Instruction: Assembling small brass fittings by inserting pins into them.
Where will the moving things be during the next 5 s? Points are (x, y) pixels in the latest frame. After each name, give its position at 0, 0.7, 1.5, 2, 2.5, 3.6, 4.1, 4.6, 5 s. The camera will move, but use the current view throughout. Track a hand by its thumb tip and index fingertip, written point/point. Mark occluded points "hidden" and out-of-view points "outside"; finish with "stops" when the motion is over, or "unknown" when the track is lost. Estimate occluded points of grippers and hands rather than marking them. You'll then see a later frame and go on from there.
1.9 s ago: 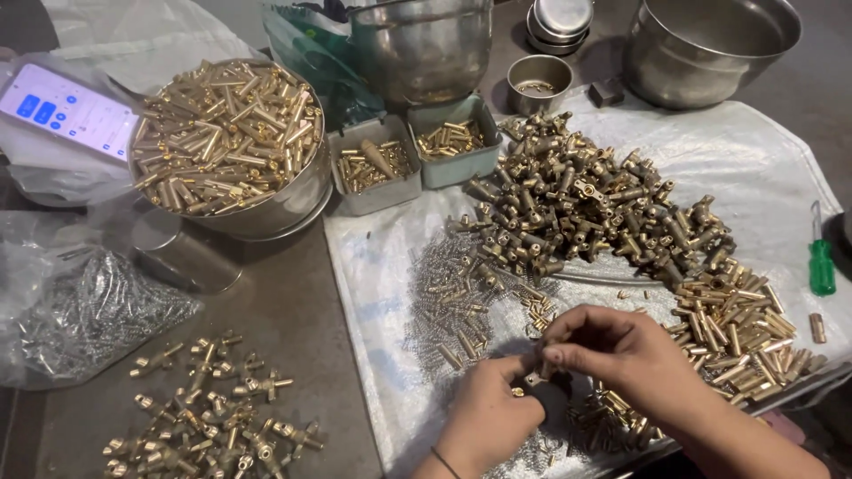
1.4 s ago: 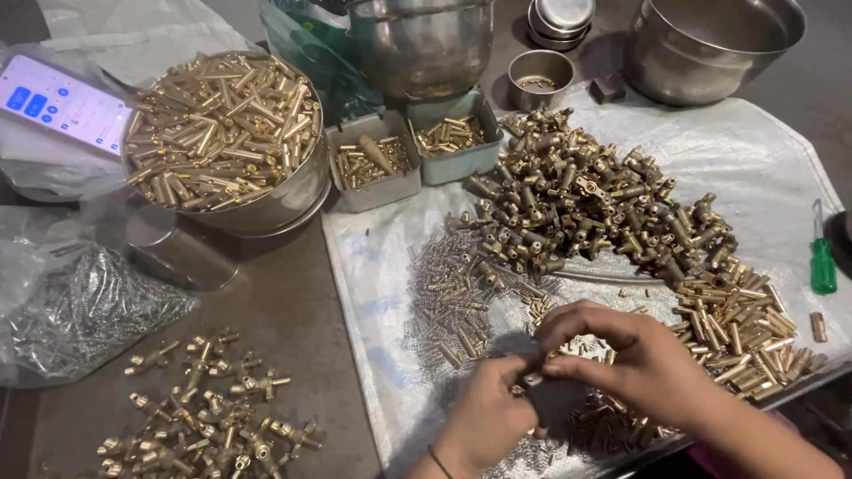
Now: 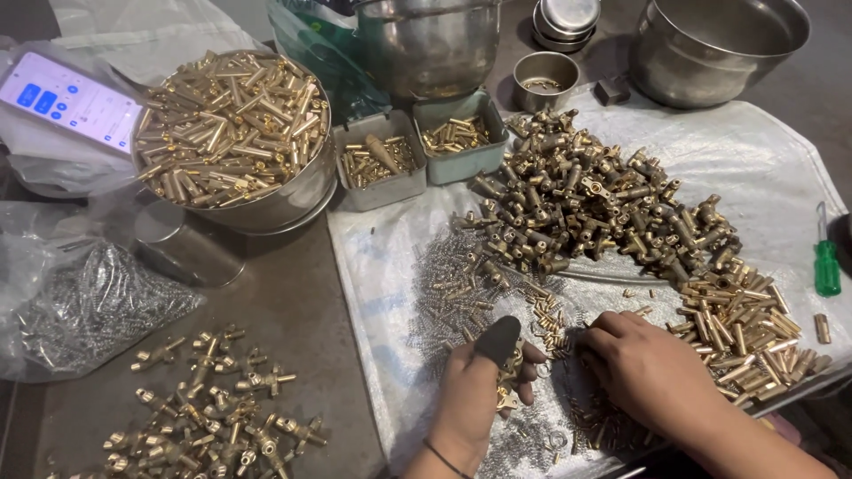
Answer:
brass valve fitting: (509, 379) (511, 389) (512, 393) (512, 392) (512, 390) (510, 384) (513, 388) (515, 395) (517, 399)
left hand: (507, 330)/(536, 362) (512, 344)/(532, 356) (510, 346)/(536, 356) (510, 339)/(539, 360) (506, 339)/(539, 361) (505, 329)/(535, 366) (513, 339)/(537, 370) (515, 345)/(540, 361) (520, 349)/(541, 364)
right hand: (592, 360)/(580, 335) (543, 372)/(540, 346) (541, 373)/(538, 350) (548, 375)/(541, 351) (552, 383)/(541, 354) (563, 360)/(548, 338) (565, 366)/(554, 341) (558, 373)/(548, 355) (554, 382)/(543, 365)

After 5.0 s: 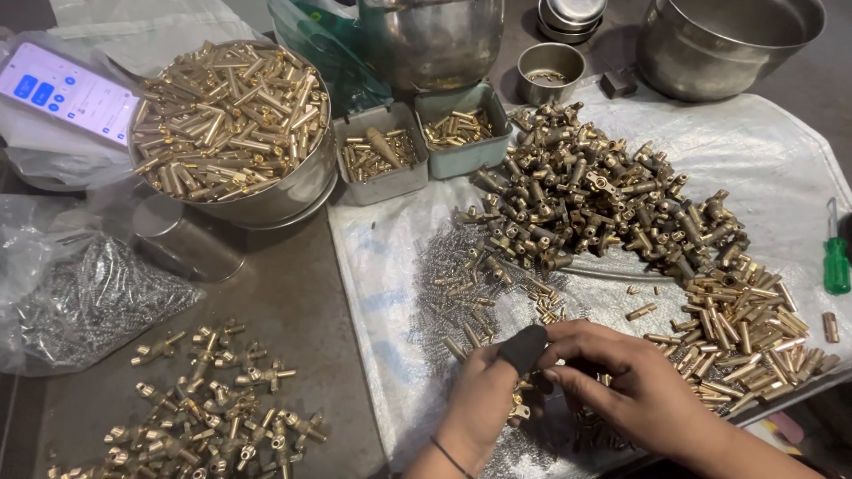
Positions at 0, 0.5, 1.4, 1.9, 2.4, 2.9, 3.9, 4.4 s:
left hand: (524, 346)/(545, 361) (523, 339)/(548, 363) (520, 340)/(545, 355) (515, 333)/(541, 352) (518, 336)/(542, 361) (510, 337)/(537, 350) (506, 328)/(538, 357) (510, 341)/(534, 346)

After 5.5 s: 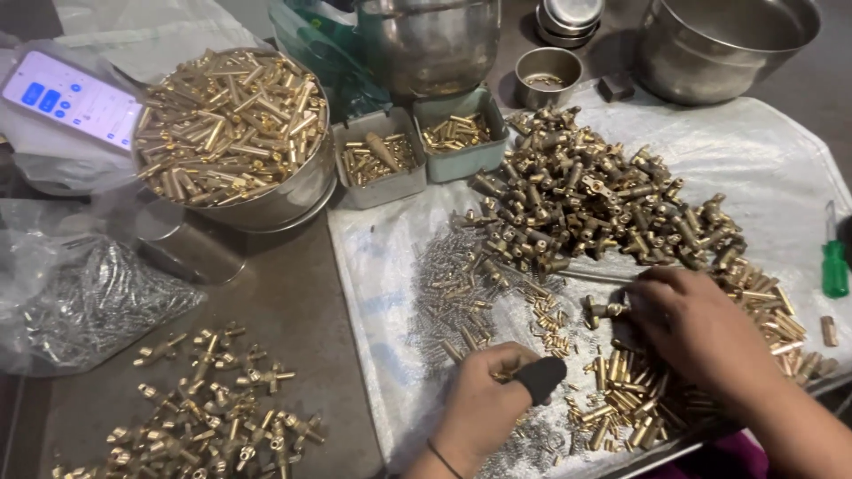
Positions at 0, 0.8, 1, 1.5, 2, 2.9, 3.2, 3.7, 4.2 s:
brass valve fitting: (507, 374) (511, 358) (502, 354) (491, 347) (486, 341) (523, 363) (541, 373) (545, 375) (544, 366)
left hand: (555, 371)/(548, 379) (541, 371)/(552, 344) (528, 350)/(527, 331) (523, 367)/(524, 341) (519, 351)/(510, 319) (527, 395)/(521, 351) (533, 401)/(530, 340) (537, 399)/(538, 359) (560, 385)/(564, 358)
right hand: (631, 317)/(630, 284) (602, 354)/(595, 310) (604, 387)/(580, 342) (601, 418)/(595, 382) (625, 378)/(613, 353) (575, 389)/(565, 352) (580, 381)/(563, 350) (571, 378)/(560, 342) (600, 370)/(591, 348)

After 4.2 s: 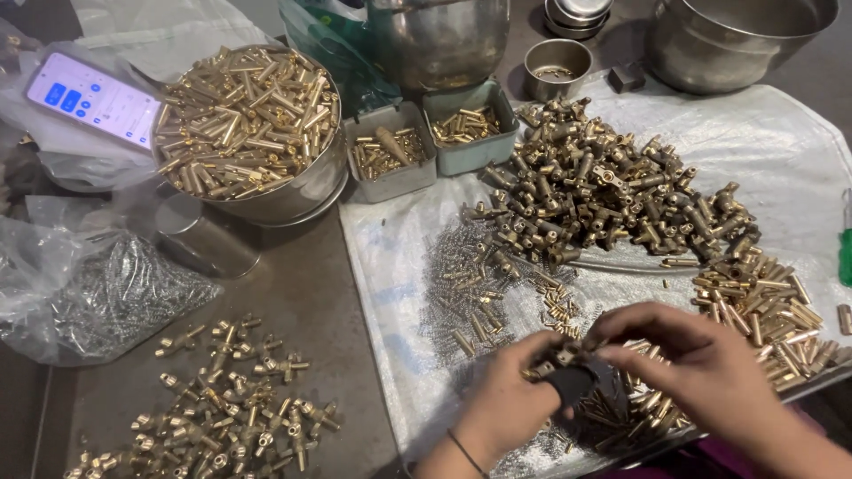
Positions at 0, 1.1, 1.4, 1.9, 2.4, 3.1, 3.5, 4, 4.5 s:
brass valve fitting: (556, 358) (496, 325) (493, 309) (535, 344) (536, 348) (537, 353) (548, 360) (554, 375) (560, 382)
cylindrical brass spindle: hidden hidden hidden hidden hidden (575, 338) (585, 322) (571, 354) (574, 367)
left hand: (573, 376)/(577, 350) (530, 340)/(535, 321) (510, 316)/(510, 295) (557, 350)/(557, 339) (557, 363)/(551, 347) (555, 372)/(556, 343) (557, 380)/(551, 343) (563, 398)/(571, 371) (586, 398)/(586, 382)
right hand: (613, 361)/(605, 340) (564, 414)/(554, 400) outside (673, 341)/(670, 308) (661, 347)/(663, 319) (585, 348)/(569, 334) (608, 321)/(595, 301) (585, 359)/(576, 336) (591, 368)/(575, 356)

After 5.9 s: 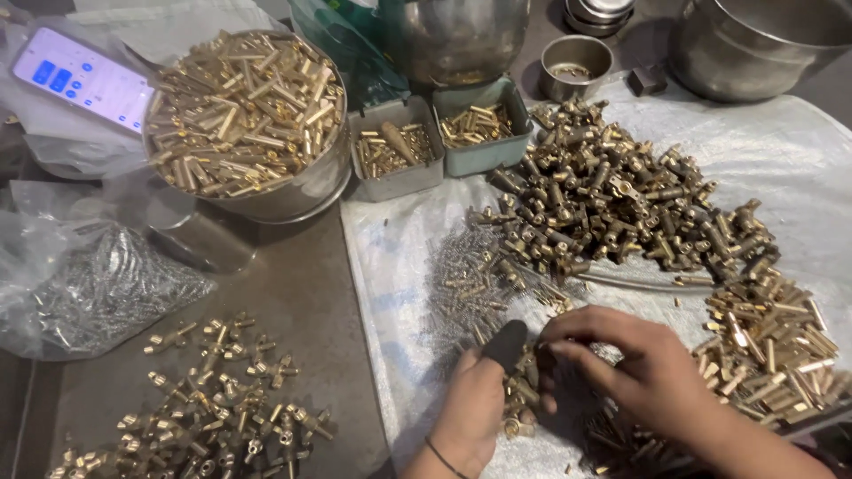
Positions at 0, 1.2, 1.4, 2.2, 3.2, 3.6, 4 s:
brass valve fitting: hidden hidden hidden outside (602, 433) (556, 381) (554, 378)
left hand: (509, 332)/(542, 362) (306, 418)/(279, 366) (500, 404)/(478, 326) outside/(471, 478) (594, 457)/(608, 433) (561, 405)/(572, 370) (558, 406)/(566, 362)
right hand: (558, 353)/(548, 332) (725, 299)/(738, 275) (689, 324)/(694, 299) (553, 469)/(528, 453) (541, 322)/(530, 297) (583, 382)/(575, 359) (595, 362)/(589, 345)

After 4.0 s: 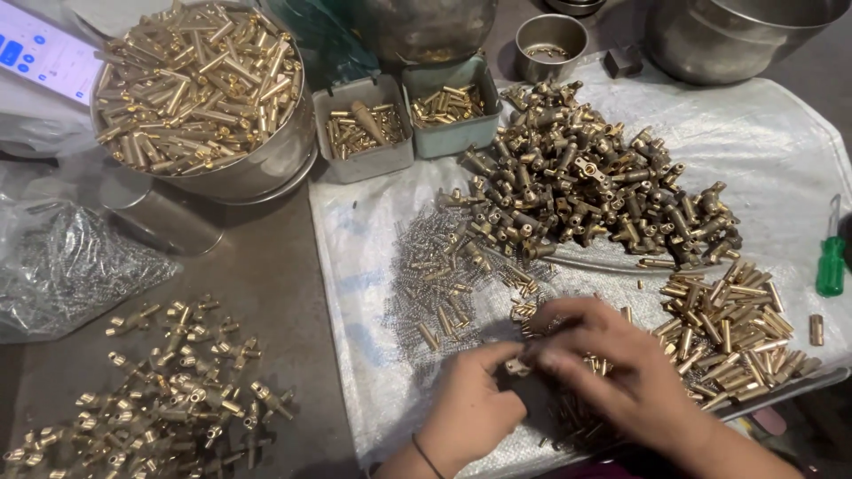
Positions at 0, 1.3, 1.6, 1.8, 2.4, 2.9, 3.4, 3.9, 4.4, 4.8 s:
brass valve fitting: (519, 366) (531, 378) (491, 368) (486, 356) (487, 362) (490, 359) (497, 358) (481, 357) (446, 324) (505, 353)
left hand: (522, 394)/(532, 351) (544, 407)/(555, 386) (502, 343)/(517, 354) (483, 325)/(503, 358) (472, 325)/(496, 345) (474, 340)/(489, 350) (493, 333)/(509, 360) (506, 362)/(506, 320) (475, 339)/(479, 304) (514, 382)/(527, 340)
right hand: (556, 351)/(551, 334) (555, 377)/(544, 356) (550, 298)/(543, 282) (525, 309)/(522, 296) (515, 365)/(507, 346) (507, 373)/(500, 352) (531, 331)/(530, 313) (561, 290)/(560, 263) (524, 360)/(510, 334) (547, 362)/(535, 344)

